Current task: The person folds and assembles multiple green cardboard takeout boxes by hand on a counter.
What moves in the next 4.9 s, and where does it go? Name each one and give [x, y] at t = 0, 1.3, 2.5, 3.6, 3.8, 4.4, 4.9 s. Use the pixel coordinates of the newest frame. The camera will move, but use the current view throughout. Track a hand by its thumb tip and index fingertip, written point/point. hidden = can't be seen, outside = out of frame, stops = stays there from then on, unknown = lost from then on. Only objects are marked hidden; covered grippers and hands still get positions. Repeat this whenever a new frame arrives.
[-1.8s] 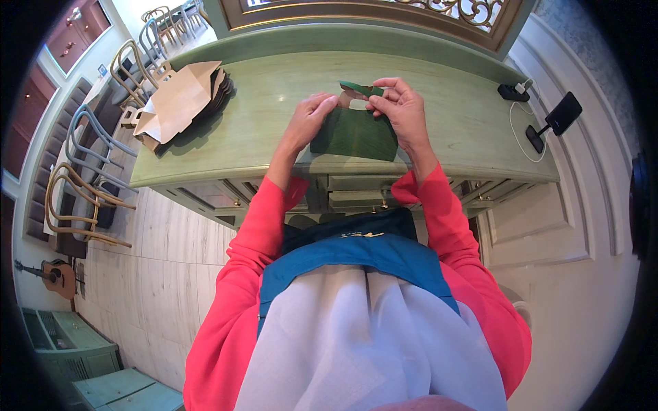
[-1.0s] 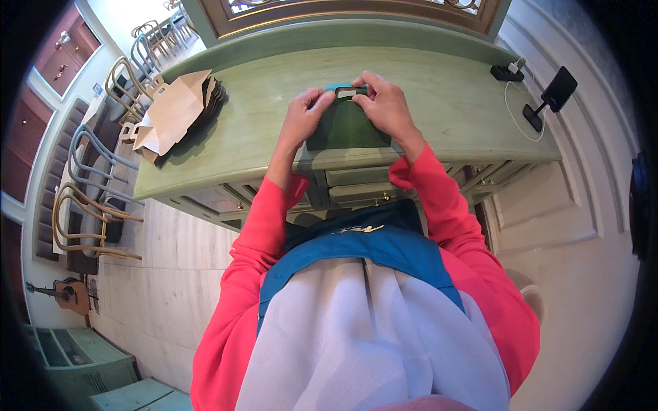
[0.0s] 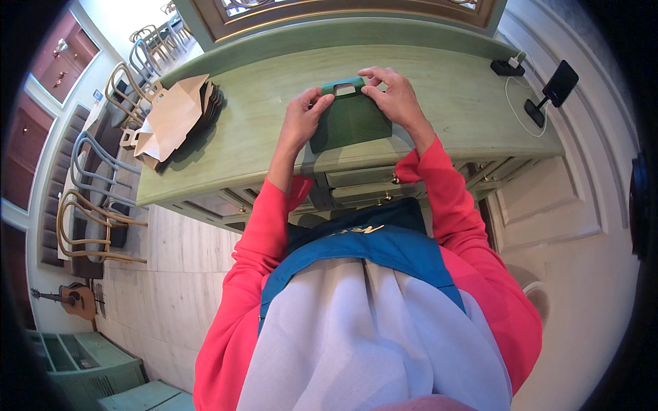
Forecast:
green cardboard takeout box: [350, 119] [350, 130] [466, 59] stops
green cardboard takeout box: [173, 117] [173, 117] [173, 117] [327, 117] [353, 124] [341, 124] [347, 141]
left hand: [331, 96]/[330, 100] [344, 101]/[338, 95] [305, 125]/[294, 107] [307, 173]/[318, 158] [314, 181]/[330, 170] [268, 118]/[277, 95] [304, 150]/[300, 105]
right hand: [366, 88]/[361, 74] [361, 100]/[365, 99] [463, 62]/[483, 73] [443, 121]/[446, 108] [423, 135]/[425, 107] [409, 133]/[411, 129] [400, 135]/[401, 126]

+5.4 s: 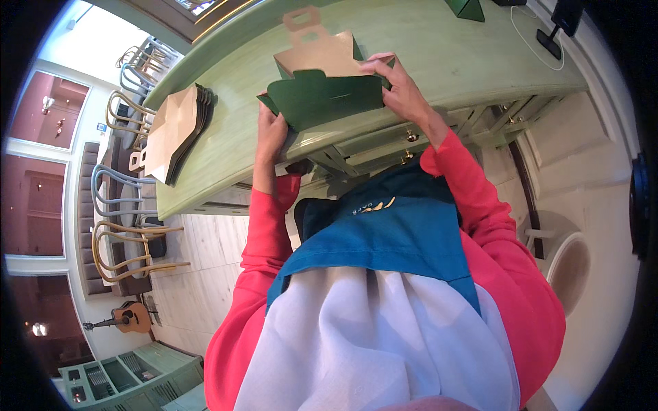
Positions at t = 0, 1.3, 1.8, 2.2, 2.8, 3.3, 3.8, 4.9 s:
green cardboard takeout box: [326, 89] [334, 87] [332, 84] [330, 87] [332, 98] [323, 104] [332, 99] [325, 105]
left hand: [287, 105]/[282, 90] [293, 100]/[274, 81] [297, 133]/[264, 84] [319, 102]/[291, 82] [319, 101]/[283, 75] [309, 107]/[287, 83] [318, 115]/[311, 93] [314, 106]/[307, 93]
right hand: [371, 85]/[361, 61] [361, 99]/[362, 73] [358, 90]/[363, 65] [368, 73]/[372, 41] [354, 57]/[345, 48] [334, 73]/[321, 60] [341, 54]/[331, 43] [336, 97]/[318, 83]

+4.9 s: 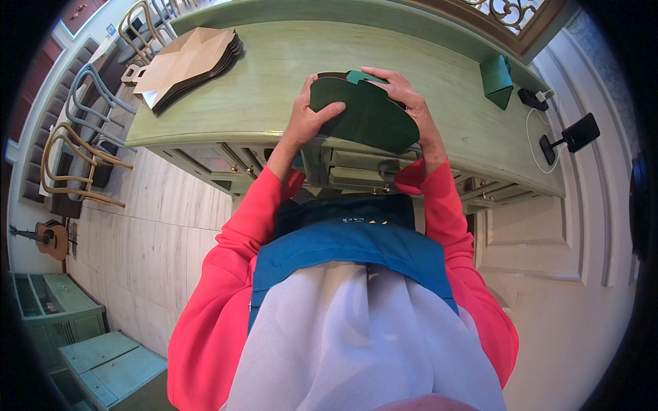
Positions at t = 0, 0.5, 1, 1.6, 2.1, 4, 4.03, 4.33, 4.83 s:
left hand: [343, 108]/[341, 93] [346, 112]/[340, 91] [345, 108]/[332, 80] [343, 112]/[339, 96] [346, 103]/[337, 80] [341, 96]/[314, 60] [340, 96]/[314, 59] [339, 97]/[322, 64] [337, 94]/[326, 62]
right hand: [373, 110]/[366, 91] [371, 108]/[362, 91] [373, 112]/[362, 97] [373, 115]/[362, 100] [378, 108]/[366, 95] [388, 96]/[384, 73] [389, 97]/[384, 74] [386, 109]/[388, 75] [384, 108]/[386, 86]

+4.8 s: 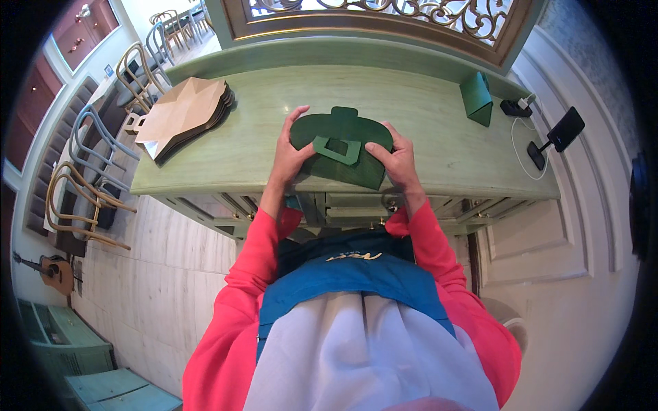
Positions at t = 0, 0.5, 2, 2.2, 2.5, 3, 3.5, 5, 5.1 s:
left hand: [323, 140]/[310, 110] [311, 142]/[310, 125] [311, 130]/[316, 126] [311, 127]/[316, 124] [321, 136]/[322, 129] [320, 131]/[319, 129] [312, 125]/[301, 102] [316, 119]/[323, 111] [316, 118]/[323, 114]
right hand: [367, 148]/[367, 126] [366, 134]/[365, 125] [363, 144]/[362, 127] [367, 137]/[364, 126] [359, 140]/[360, 126] [367, 136]/[365, 131] [365, 133]/[364, 128] [377, 142]/[375, 132] [376, 140]/[378, 125]

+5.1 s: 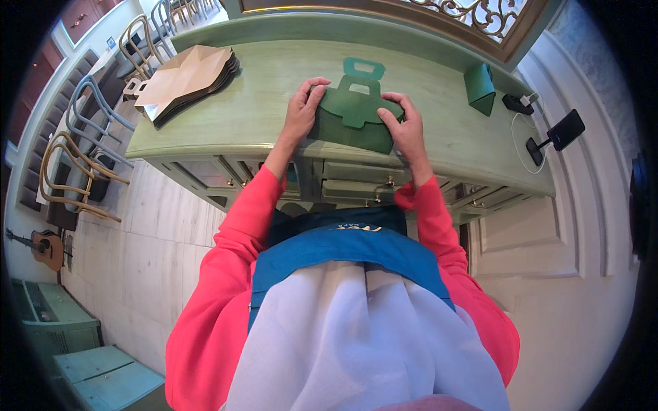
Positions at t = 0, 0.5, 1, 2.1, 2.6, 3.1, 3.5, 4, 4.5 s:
left hand: [321, 87]/[328, 85] [322, 81]/[329, 82] [338, 107]/[312, 73] [350, 131]/[349, 115] [350, 129]/[351, 107] [344, 138]/[351, 120] [341, 132]/[352, 117] [333, 129]/[351, 117] [330, 103]/[336, 87]
right hand: [379, 113]/[382, 99] [368, 129]/[363, 105] [375, 125]/[359, 107] [371, 110]/[359, 100] [367, 111]/[356, 100] [369, 115]/[356, 105] [368, 116]/[356, 103] [363, 115]/[358, 105] [363, 113]/[361, 91]

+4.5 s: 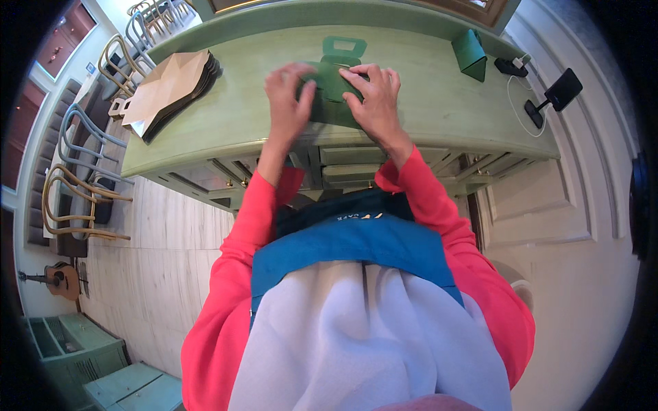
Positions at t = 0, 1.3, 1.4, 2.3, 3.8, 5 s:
green cardboard takeout box: [333, 95] [338, 105] [337, 104] [337, 100] [328, 107] [332, 100]
left hand: [313, 89]/[317, 72] [302, 80]/[307, 75] [303, 80]/[307, 78] [298, 79]/[308, 75] [318, 107]/[282, 85] [310, 85]/[320, 79]
right hand: [349, 94]/[343, 72] [365, 92]/[369, 84] [363, 89]/[369, 82] [373, 78]/[370, 78] [370, 91]/[365, 87] [350, 68]/[350, 60]

